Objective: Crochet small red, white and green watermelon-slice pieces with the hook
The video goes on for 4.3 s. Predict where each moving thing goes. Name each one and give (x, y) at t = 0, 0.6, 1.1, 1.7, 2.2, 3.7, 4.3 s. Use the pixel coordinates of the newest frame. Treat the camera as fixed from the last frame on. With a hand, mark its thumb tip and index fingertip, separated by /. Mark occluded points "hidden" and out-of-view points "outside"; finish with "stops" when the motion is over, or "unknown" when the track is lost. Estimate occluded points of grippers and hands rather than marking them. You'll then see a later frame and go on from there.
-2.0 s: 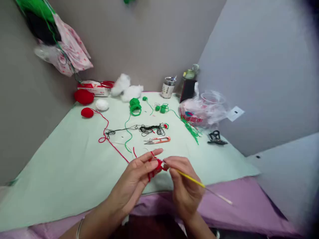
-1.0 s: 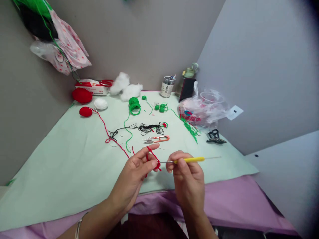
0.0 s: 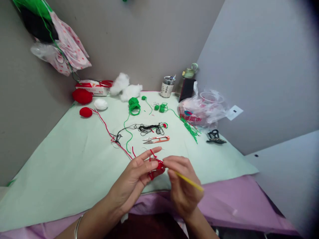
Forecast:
yellow-handled crochet hook: (189, 181) (185, 185) (187, 178) (191, 167) (194, 169) (196, 172) (194, 176)
right hand: (171, 168)/(162, 163) (168, 168)/(160, 162) (166, 165)/(160, 161) (171, 160)/(165, 160) (176, 163)/(168, 162) (176, 166)/(168, 164) (173, 168)/(165, 166)

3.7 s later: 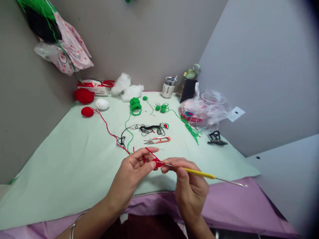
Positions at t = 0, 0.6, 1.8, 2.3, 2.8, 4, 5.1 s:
yellow-handled crochet hook: (198, 173) (197, 177) (182, 198) (192, 167) (191, 172) (198, 176) (197, 172)
right hand: (178, 166)/(169, 164) (175, 169)/(167, 167) (166, 175)/(159, 169) (175, 162)/(168, 161) (174, 164)/(166, 163) (177, 169)/(169, 168) (179, 167)/(172, 166)

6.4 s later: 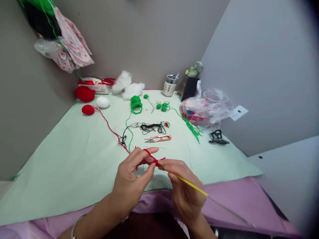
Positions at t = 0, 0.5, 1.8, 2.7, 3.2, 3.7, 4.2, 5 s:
yellow-handled crochet hook: (192, 186) (193, 188) (196, 167) (199, 172) (202, 195) (201, 172) (200, 176) (195, 185)
small red crochet piece: (156, 163) (159, 163) (161, 166) (159, 165) (167, 167) (163, 165) stops
left hand: (154, 163)/(159, 154) (160, 162)/(157, 144) (167, 164)/(163, 142) (164, 160)/(161, 145) (169, 164)/(162, 142) (164, 163)/(160, 142) stops
right hand: (168, 173)/(160, 170) (170, 171)/(163, 169) (179, 162)/(173, 162) (182, 166)/(175, 165) (179, 173)/(172, 169) (182, 166)/(174, 166) (179, 168)/(172, 166) (170, 170)/(163, 167)

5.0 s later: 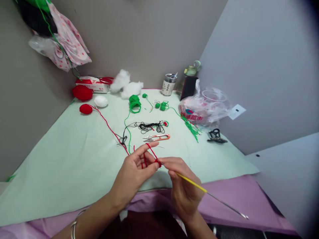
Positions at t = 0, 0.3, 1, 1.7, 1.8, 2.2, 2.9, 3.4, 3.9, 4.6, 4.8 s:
yellow-handled crochet hook: (193, 183) (174, 199) (196, 165) (195, 161) (195, 162) (194, 161) (193, 164) (191, 163) (191, 163) (196, 189) (195, 164)
left hand: (163, 161)/(159, 143) (163, 160)/(157, 141) (162, 158)/(160, 143) (167, 163)/(163, 140) (167, 162)/(162, 140) (163, 160)/(160, 140) (166, 162)/(163, 146) (164, 161)/(163, 150) (164, 162)/(161, 146) (166, 161)/(158, 139) (165, 161)/(158, 139)
right hand: (168, 169)/(161, 166) (162, 172)/(157, 165) (179, 160)/(172, 161) (182, 157)/(175, 158) (182, 157)/(175, 159) (182, 156)/(174, 158) (176, 160)/(171, 159) (179, 160)/(171, 159) (176, 160)/(172, 157) (172, 168)/(167, 163) (179, 161)/(174, 160)

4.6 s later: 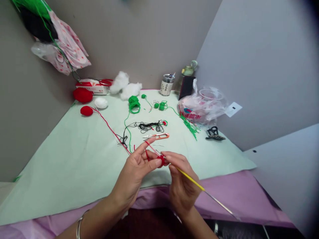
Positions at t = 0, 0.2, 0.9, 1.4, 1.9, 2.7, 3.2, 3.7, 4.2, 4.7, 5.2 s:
yellow-handled crochet hook: (192, 181) (191, 159) (193, 176) (170, 192) (191, 160) (189, 164) (183, 159) (170, 160) (148, 128) (124, 125) (127, 135)
small red crochet piece: (162, 161) (161, 161) (159, 161) (159, 162) (160, 160) (159, 160) (160, 162) (147, 165) (132, 127) (128, 114) (131, 121)
left hand: (164, 156)/(157, 137) (164, 157)/(157, 137) (162, 158)/(158, 141) (163, 158)/(159, 144) (163, 158)/(159, 138) (163, 158)/(160, 141) (166, 157)/(161, 153) (148, 158)/(142, 157) (134, 119)/(137, 123) (132, 109)/(129, 113) (136, 122)/(133, 124)
right hand: (170, 163)/(165, 158) (177, 157)/(172, 156) (170, 166)/(163, 164) (160, 169)/(154, 163) (175, 156)/(169, 156) (170, 157)/(163, 156) (166, 156)/(159, 156) (153, 162)/(154, 176) (136, 121)/(140, 129) (134, 104)/(139, 115) (130, 116)/(138, 124)

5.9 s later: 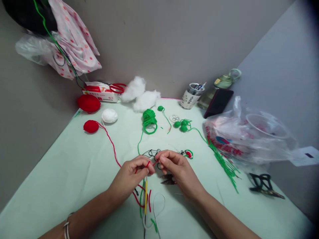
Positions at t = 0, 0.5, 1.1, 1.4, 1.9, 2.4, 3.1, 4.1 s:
yellow-handled crochet hook: (146, 195) (144, 198) (145, 203) (145, 203) (145, 200) (145, 196) (144, 199) (141, 205)
small red crochet piece: (150, 166) (148, 165) (150, 171) (150, 170) (149, 168) (148, 165) (148, 168) (146, 172)
left hand: (155, 169)/(153, 175) (153, 166)/(147, 169) (153, 171)/(148, 171) (153, 169)/(149, 170) (153, 167)/(148, 168) (152, 163)/(151, 167) (152, 166)/(147, 164) (152, 168)/(143, 167)
right hand: (158, 155)/(158, 163) (154, 173)/(147, 175) (153, 165)/(149, 171) (152, 166)/(150, 169) (151, 166)/(151, 169) (153, 167)/(150, 168) (154, 170)/(153, 175) (162, 168)/(160, 174)

